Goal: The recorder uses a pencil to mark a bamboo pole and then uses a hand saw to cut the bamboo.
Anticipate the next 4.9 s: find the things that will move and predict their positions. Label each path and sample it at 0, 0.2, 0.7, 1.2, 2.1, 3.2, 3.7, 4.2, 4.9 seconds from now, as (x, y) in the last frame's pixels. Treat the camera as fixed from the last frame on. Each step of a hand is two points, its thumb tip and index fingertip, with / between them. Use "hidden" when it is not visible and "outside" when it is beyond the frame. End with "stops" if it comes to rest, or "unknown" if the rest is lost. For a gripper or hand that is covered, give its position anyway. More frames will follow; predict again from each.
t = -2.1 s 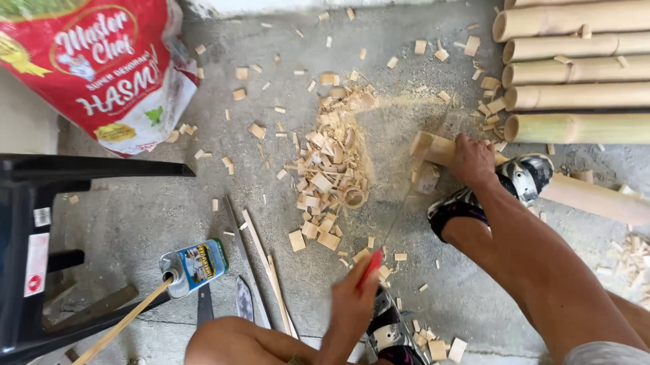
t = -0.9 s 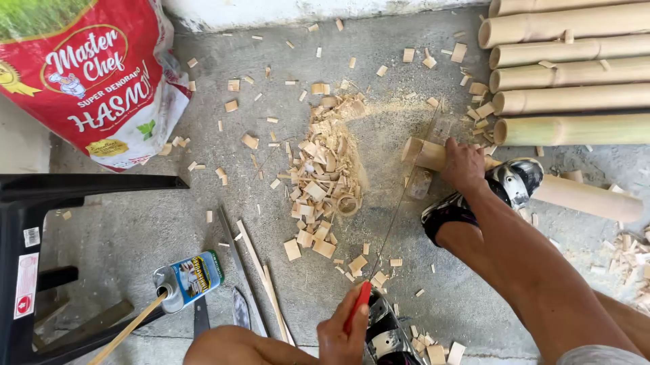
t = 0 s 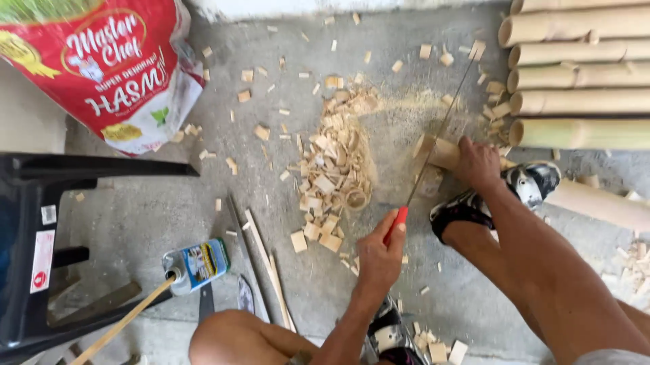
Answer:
hand saw with red handle: (424, 167) (427, 167) (412, 193) (423, 168) (408, 204) (420, 178) (419, 168) (418, 170) (424, 175)
left hand: (402, 224)/(394, 210) (407, 228)/(400, 215) (391, 261)/(383, 244) (404, 229)/(396, 215) (387, 270)/(379, 253) (397, 244)/(394, 232) (398, 232)/(393, 218) (400, 228)/(394, 215) (401, 242)/(398, 228)

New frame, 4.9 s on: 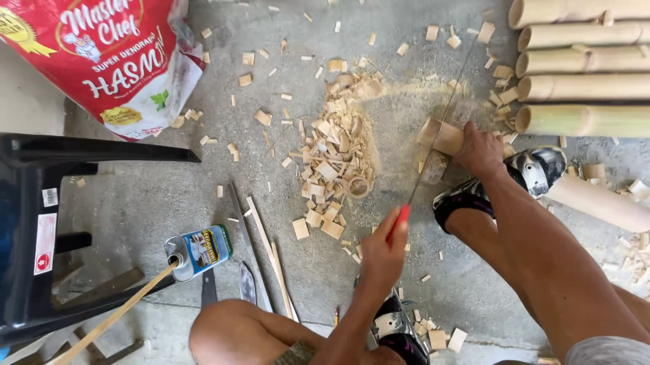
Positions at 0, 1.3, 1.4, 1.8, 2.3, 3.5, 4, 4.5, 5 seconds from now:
hand saw with red handle: (425, 164) (409, 218) (417, 180) (415, 189) (390, 205) (391, 225) (395, 213) (409, 182) (398, 215)
long bamboo pole: (570, 191) (564, 195) (566, 194) (562, 185) (564, 185) (563, 182) (559, 190) (560, 184) (559, 183)
left hand: (400, 232)/(397, 217) (389, 277)/(386, 260) (400, 245)/(396, 231) (394, 262)/(389, 245) (362, 283)/(355, 263) (360, 294)/(355, 274) (365, 275)/(360, 259) (380, 250)/(375, 236) (374, 282)/(369, 265)
right hand: (453, 162)/(466, 135) (449, 159)/(462, 133) (449, 155)/(463, 130) (450, 161)/(465, 135) (462, 147)/(471, 128) (461, 149)/(464, 137) (456, 147)/(462, 136) (461, 151)/(463, 137) (454, 161)/(461, 138)

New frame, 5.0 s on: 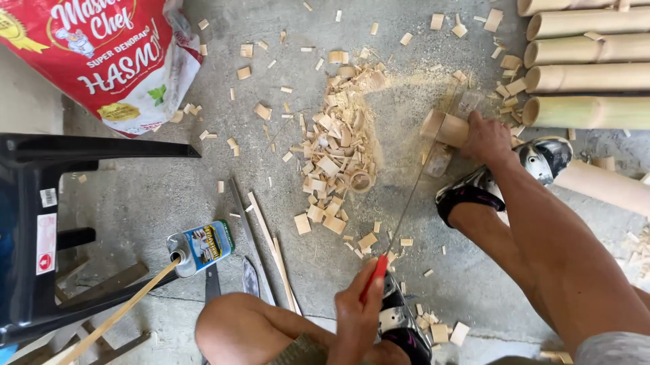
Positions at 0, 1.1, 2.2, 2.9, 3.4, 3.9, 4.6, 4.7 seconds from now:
hand saw with red handle: (406, 210) (426, 163) (399, 202) (408, 208) (399, 228) (402, 222) (432, 158) (438, 153)
left hand: (380, 277)/(376, 260) (403, 236)/(399, 219) (369, 279)/(362, 259) (378, 282)/(372, 263) (368, 299)/(361, 281) (374, 288)/(369, 271) (403, 228)/(399, 213) (413, 208)/(408, 193)
right hand: (465, 154)/(473, 129) (461, 150)/(476, 128) (461, 159)/(471, 131) (448, 130)/(469, 127) stops

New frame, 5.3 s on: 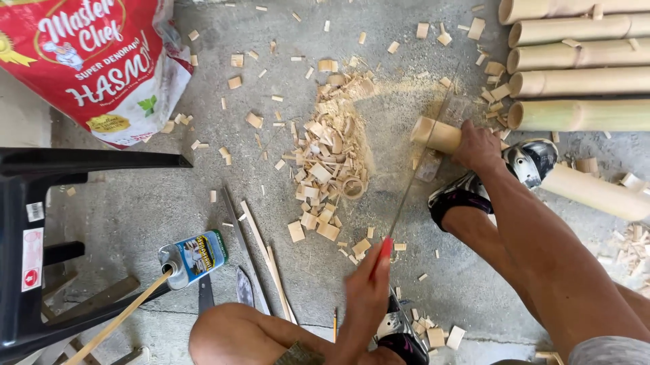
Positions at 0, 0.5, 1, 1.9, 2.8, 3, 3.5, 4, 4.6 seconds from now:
hand saw with red handle: (407, 194) (414, 179) (421, 157) (420, 165) (421, 168) (404, 203) (394, 225) (388, 227) (424, 159)
left hand: (385, 257)/(382, 239) (387, 245)/(387, 229) (396, 229)/(397, 217) (390, 233)/(389, 218) (390, 233)/(389, 220) (376, 263)/(371, 246) (364, 288)/(361, 269) (362, 285)/(358, 267) (399, 217)/(394, 203)

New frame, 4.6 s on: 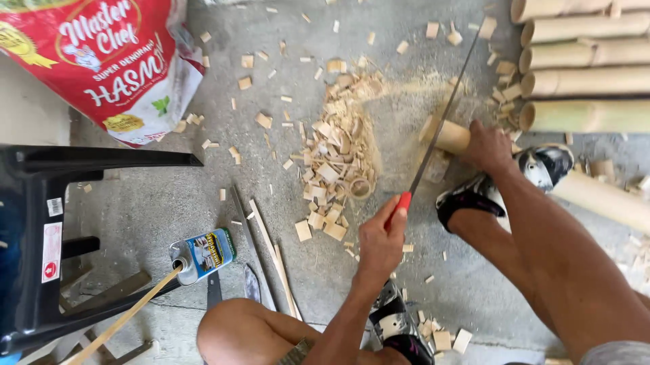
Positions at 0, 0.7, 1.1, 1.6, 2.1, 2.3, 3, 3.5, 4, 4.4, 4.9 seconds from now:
hand saw with red handle: (429, 153) (403, 210) (420, 172) (412, 195) (430, 153) (430, 148) (407, 208) (417, 189) (423, 181) (410, 220) (423, 180)
left hand: (403, 211)/(398, 197) (382, 260)/(379, 245) (395, 237)/(390, 221) (389, 254)/(386, 238) (404, 210)/(399, 198) (405, 213)/(399, 199) (384, 267)/(379, 249) (393, 260)/(387, 244) (395, 252)/(389, 236) (387, 279)/(380, 261) (397, 252)/(394, 237)

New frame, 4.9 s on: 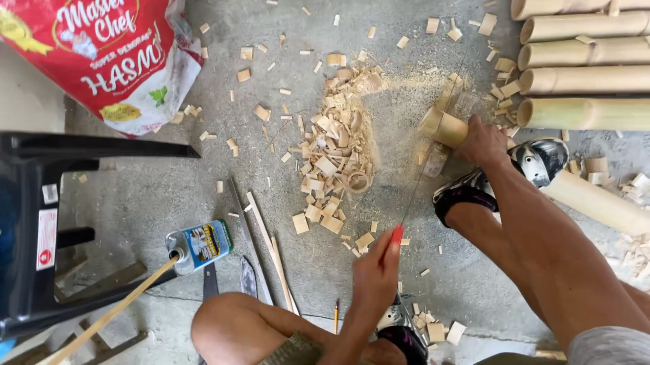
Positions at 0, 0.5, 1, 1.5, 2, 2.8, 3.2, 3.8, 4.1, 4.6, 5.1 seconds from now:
hand saw with red handle: (417, 182) (428, 165) (425, 166) (429, 154) (384, 196) (407, 193) (405, 190) (389, 230) (404, 207) (428, 166) (433, 159)
long bamboo pole: (570, 189) (573, 194) (569, 192) (564, 201) (570, 199) (575, 196) (574, 197) (575, 196) (574, 196) (574, 202) (570, 203)
left hand: (391, 254)/(388, 239) (401, 233)/(400, 220) (401, 235)/(400, 221) (403, 218)/(399, 203) (358, 276)/(349, 255) (377, 259)/(371, 242) (374, 256)/(368, 241) (357, 299)/(352, 277) (368, 282)/(362, 267) (396, 231)/(390, 216) (402, 226)/(396, 212)
right hand: (455, 160)/(472, 131) (456, 161)/(473, 133) (456, 161)/(473, 132) (456, 162)/(473, 133) (465, 152)/(474, 128) (470, 153)/(472, 136) (465, 154)/(472, 137) (465, 159)/(471, 138) stops

